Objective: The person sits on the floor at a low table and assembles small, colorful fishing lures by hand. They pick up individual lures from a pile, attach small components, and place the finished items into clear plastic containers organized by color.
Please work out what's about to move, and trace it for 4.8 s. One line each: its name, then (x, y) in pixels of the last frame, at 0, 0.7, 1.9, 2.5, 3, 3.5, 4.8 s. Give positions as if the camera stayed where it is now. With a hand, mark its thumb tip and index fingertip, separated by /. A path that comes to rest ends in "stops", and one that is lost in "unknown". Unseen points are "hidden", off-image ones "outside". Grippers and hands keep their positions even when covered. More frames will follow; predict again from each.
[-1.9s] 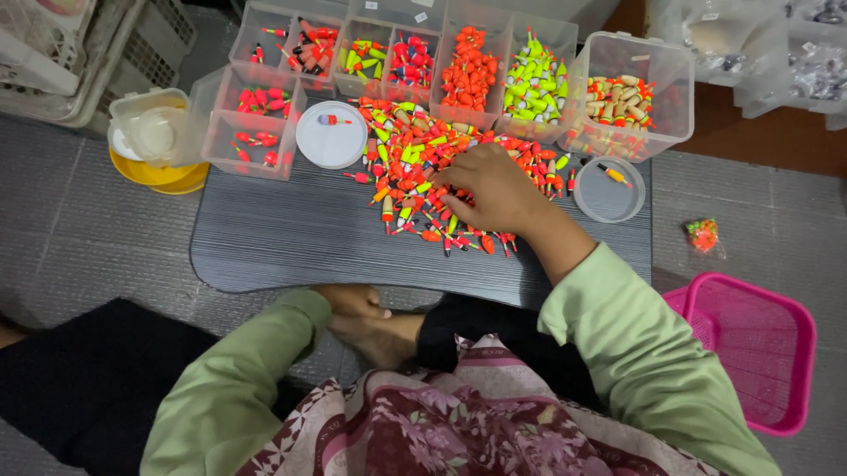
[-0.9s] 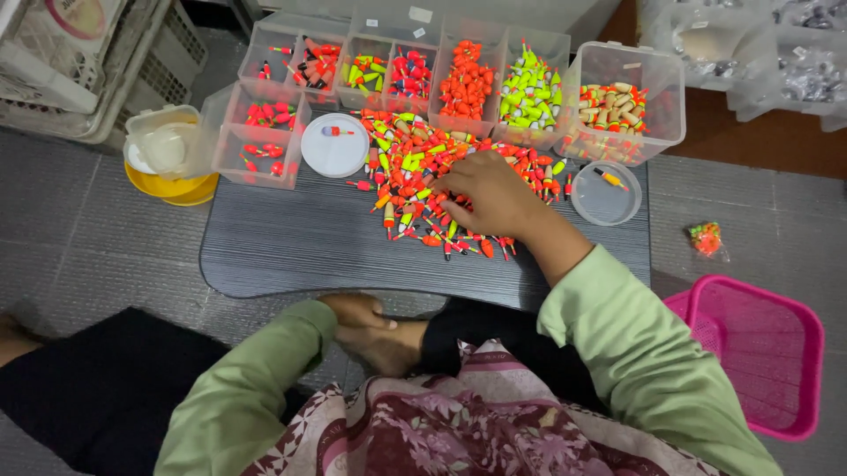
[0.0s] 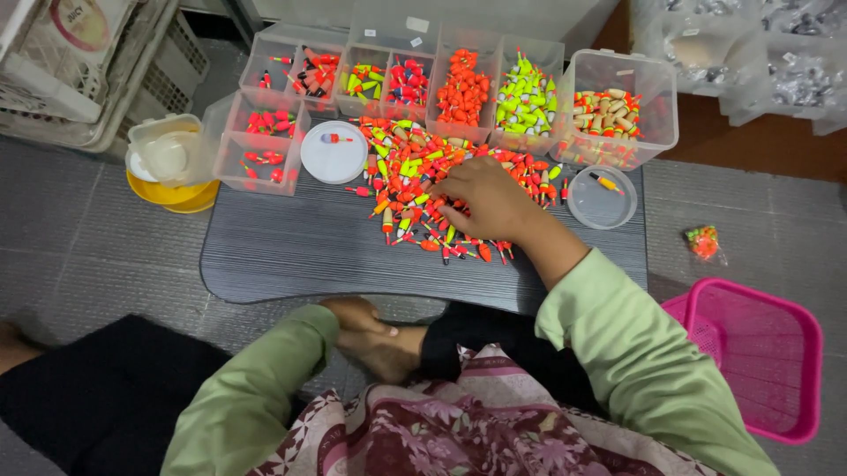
orange fishing float: hidden hidden hidden hidden (455, 191) (430, 200) (429, 194)
left hand: (393, 331)/(371, 330) (397, 333)/(374, 331) (395, 332)/(371, 328) (421, 203)/(418, 196) (435, 207)/(431, 194) (424, 202)/(423, 201) (430, 199)/(423, 190)
right hand: (439, 211)/(437, 197) (440, 210)/(436, 195) (446, 206)/(441, 191) (453, 203)/(456, 188) (454, 200)/(458, 184) (435, 197)/(421, 185) (436, 189)/(429, 182)

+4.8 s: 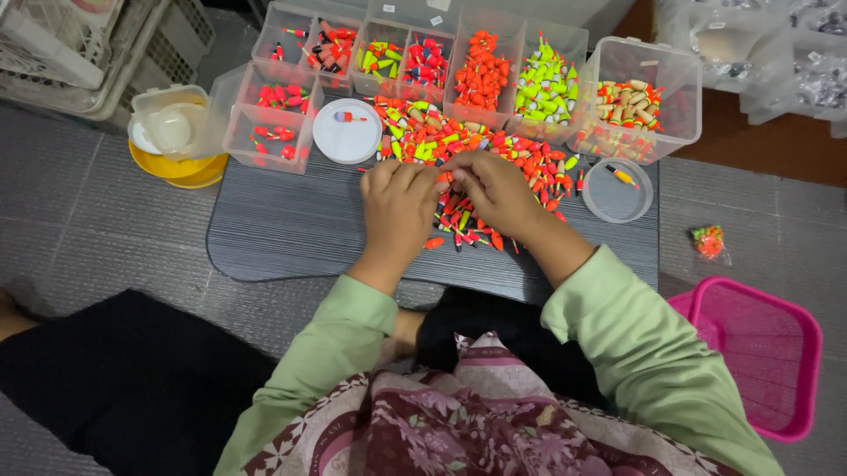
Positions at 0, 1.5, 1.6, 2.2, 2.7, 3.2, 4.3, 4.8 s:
pink-red fishing float: hidden (492, 163) (495, 161) (445, 183) (445, 172) (445, 173) hidden hidden
orange fishing float: hidden hidden hidden hidden hidden hidden (429, 236) (490, 138)
left hand: (446, 183)/(438, 173) (419, 185)/(423, 176) (424, 184)/(427, 176) (449, 186)/(444, 173) (445, 182)/(443, 171) (438, 179)/(444, 163) (268, 88)/(250, 70) (477, 140)/(479, 135)
right hand: (453, 172)/(445, 165) (483, 175)/(484, 155) (485, 168)/(485, 156) (452, 181)/(455, 184) (453, 181)/(450, 184) (458, 176)/(453, 179) (424, 248)/(421, 235) (482, 148)/(492, 134)

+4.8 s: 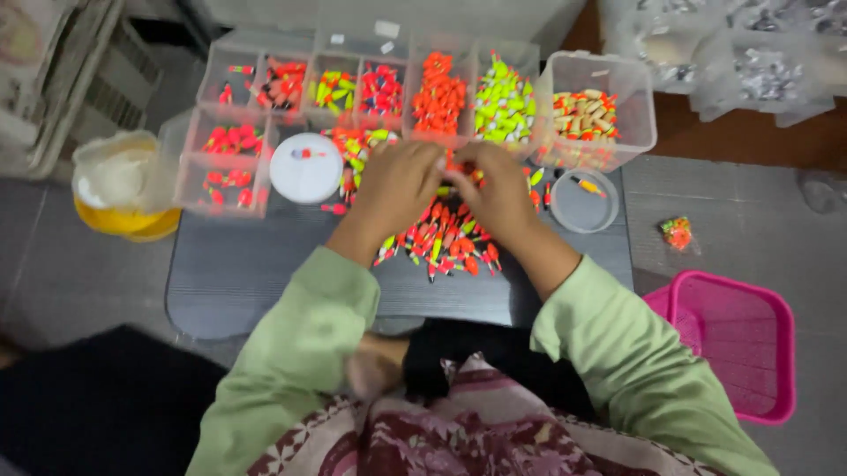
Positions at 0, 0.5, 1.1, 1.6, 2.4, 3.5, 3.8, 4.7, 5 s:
left hand: (441, 169)/(443, 162) (431, 170)/(438, 164) (440, 167)/(437, 162) (438, 162)/(435, 162) (441, 166)/(437, 164) (404, 134)/(405, 124) (400, 136)/(403, 131) (431, 157)/(426, 160) (431, 159)/(427, 161)
right hand: (448, 175)/(455, 160) (441, 172)/(447, 142) (450, 159)/(450, 157) (448, 166)/(450, 147) (451, 163)/(452, 155) (478, 130)/(473, 103) (444, 198)/(442, 184) (448, 159)/(453, 151) (443, 165)/(449, 154)

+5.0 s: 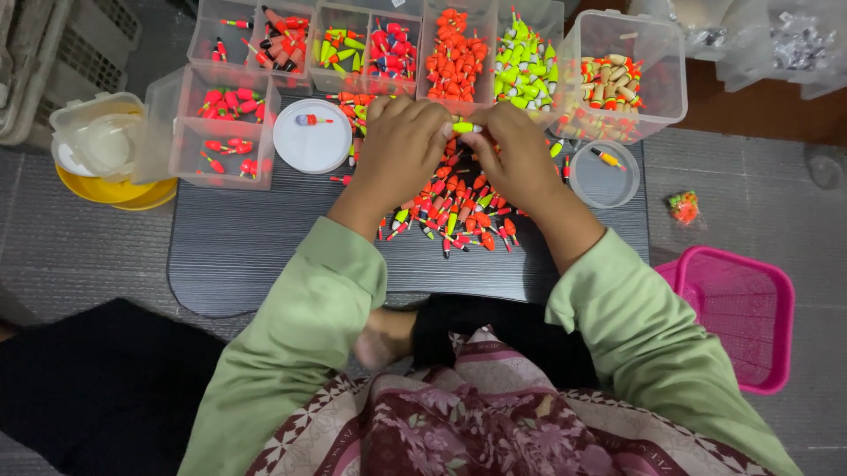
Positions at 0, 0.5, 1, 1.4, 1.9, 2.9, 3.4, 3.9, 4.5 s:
orange fishing float: hidden hidden hidden hidden hidden (440, 147) (457, 127) stops
left hand: (451, 128)/(445, 130) (452, 127)/(451, 130) (456, 127)/(449, 130) (458, 126)/(452, 130) (457, 129)/(461, 111) (424, 145)/(428, 136) (444, 126)/(442, 118) (448, 128)/(445, 128) (448, 125)/(442, 127)
right hand: (463, 135)/(469, 122) (468, 130)/(475, 119) (472, 130)/(474, 128) (468, 137)/(467, 130) (481, 119)/(473, 134) (440, 161)/(441, 139) (453, 138)/(460, 119) (459, 131)/(460, 132) (455, 138)/(458, 122)

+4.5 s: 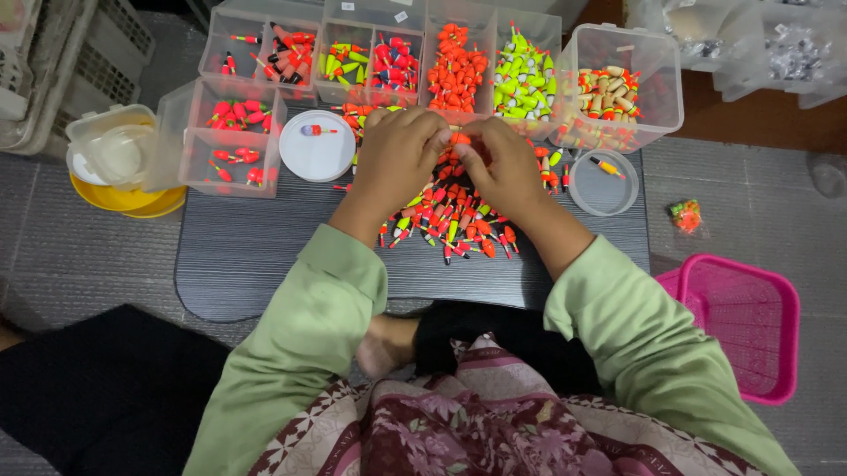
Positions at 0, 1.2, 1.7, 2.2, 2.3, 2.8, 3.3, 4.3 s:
red fishing float: hidden hidden hidden hidden hidden hidden (453, 153) (464, 129)
left hand: (449, 134)/(443, 136) (452, 139)/(446, 142) (450, 134)/(442, 138) (432, 112)/(429, 83) (428, 111)/(425, 84) (437, 126)/(437, 116) (446, 147)/(439, 137) (449, 140)/(451, 134)
right hand: (456, 147)/(459, 132) (460, 144)/(464, 150) (451, 152)/(457, 131) (493, 107)/(479, 94) (493, 126)/(483, 117) (452, 186)/(450, 164) (453, 164)/(456, 143) (460, 139)/(467, 123)

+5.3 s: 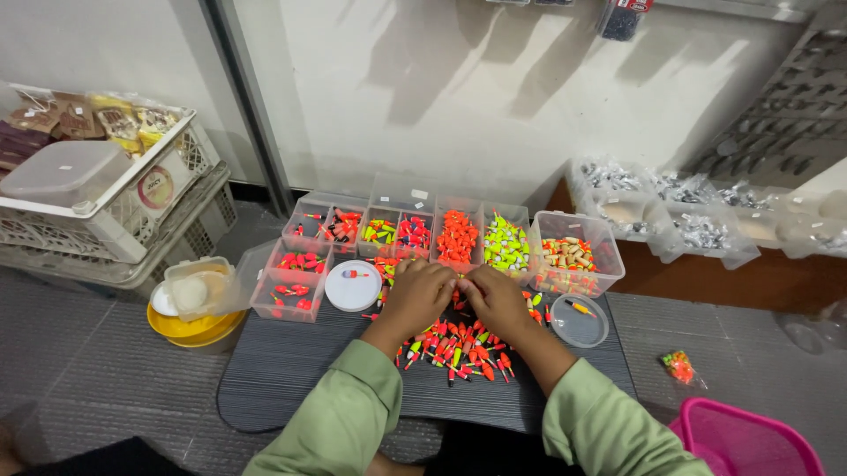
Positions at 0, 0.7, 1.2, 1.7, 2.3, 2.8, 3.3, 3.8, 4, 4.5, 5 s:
left hand: (452, 286)/(452, 284) (451, 287)/(454, 281) (451, 283)/(452, 279) (447, 245)/(441, 234) (439, 301)/(441, 290) (448, 293)/(450, 283) (453, 290)/(454, 282) (459, 279)/(459, 273) stops
right hand: (460, 283)/(463, 284) (464, 281)/(467, 286) (460, 289)/(464, 274) (473, 278)/(479, 272) (460, 302)/(463, 287) (462, 293)/(461, 281) (471, 279)/(470, 283) (473, 277)/(473, 286) stops

